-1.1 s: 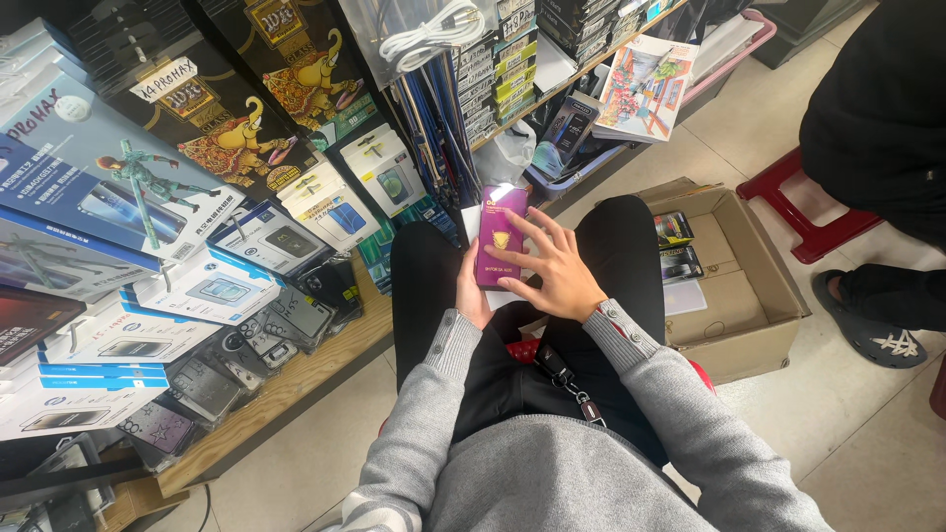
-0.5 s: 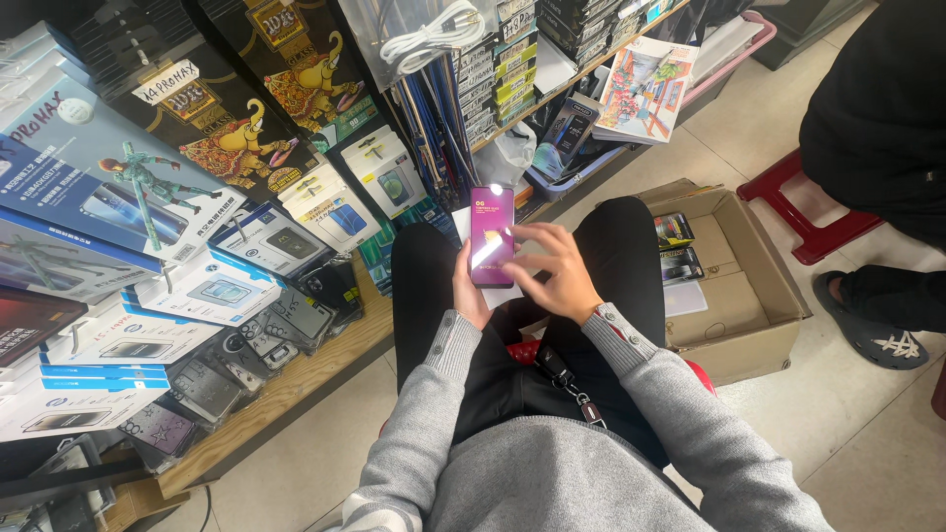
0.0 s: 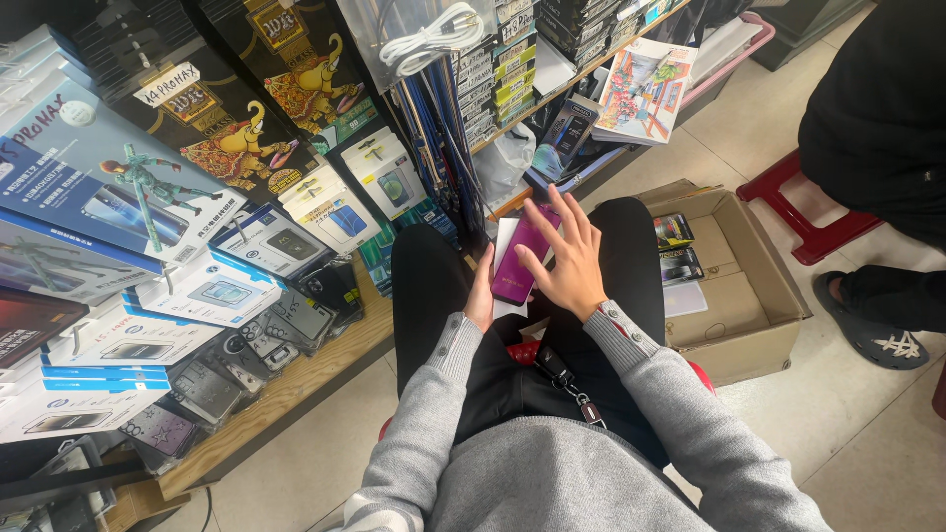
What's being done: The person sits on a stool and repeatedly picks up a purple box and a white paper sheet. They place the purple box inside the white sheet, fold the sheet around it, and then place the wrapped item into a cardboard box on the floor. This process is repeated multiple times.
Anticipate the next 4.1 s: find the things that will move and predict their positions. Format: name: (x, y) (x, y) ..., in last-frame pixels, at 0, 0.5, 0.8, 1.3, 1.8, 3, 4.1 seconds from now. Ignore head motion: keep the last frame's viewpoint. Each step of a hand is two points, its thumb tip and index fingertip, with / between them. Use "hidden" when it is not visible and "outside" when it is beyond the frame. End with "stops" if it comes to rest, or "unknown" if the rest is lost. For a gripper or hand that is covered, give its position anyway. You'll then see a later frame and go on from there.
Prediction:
purple flat package with gold shield: (522, 256) (499, 242) (480, 238) (493, 239) (499, 243) (518, 246) (585, 198)
white paper sheet: (507, 306) (498, 300) (489, 294) (497, 297) (499, 301) (507, 305) (529, 277)
left hand: (489, 235)/(522, 250) (468, 237)/(497, 236) (451, 242)/(477, 236) (466, 235)/(491, 232) (466, 240)/(497, 242) (491, 241)/(518, 248) (535, 271)/(527, 296)
right hand: (518, 248)/(525, 202) (493, 288)/(483, 255) (492, 298)/(480, 272) (504, 264)/(501, 224) (519, 250)/(520, 209) (517, 243)/(524, 236) (597, 199)/(599, 190)

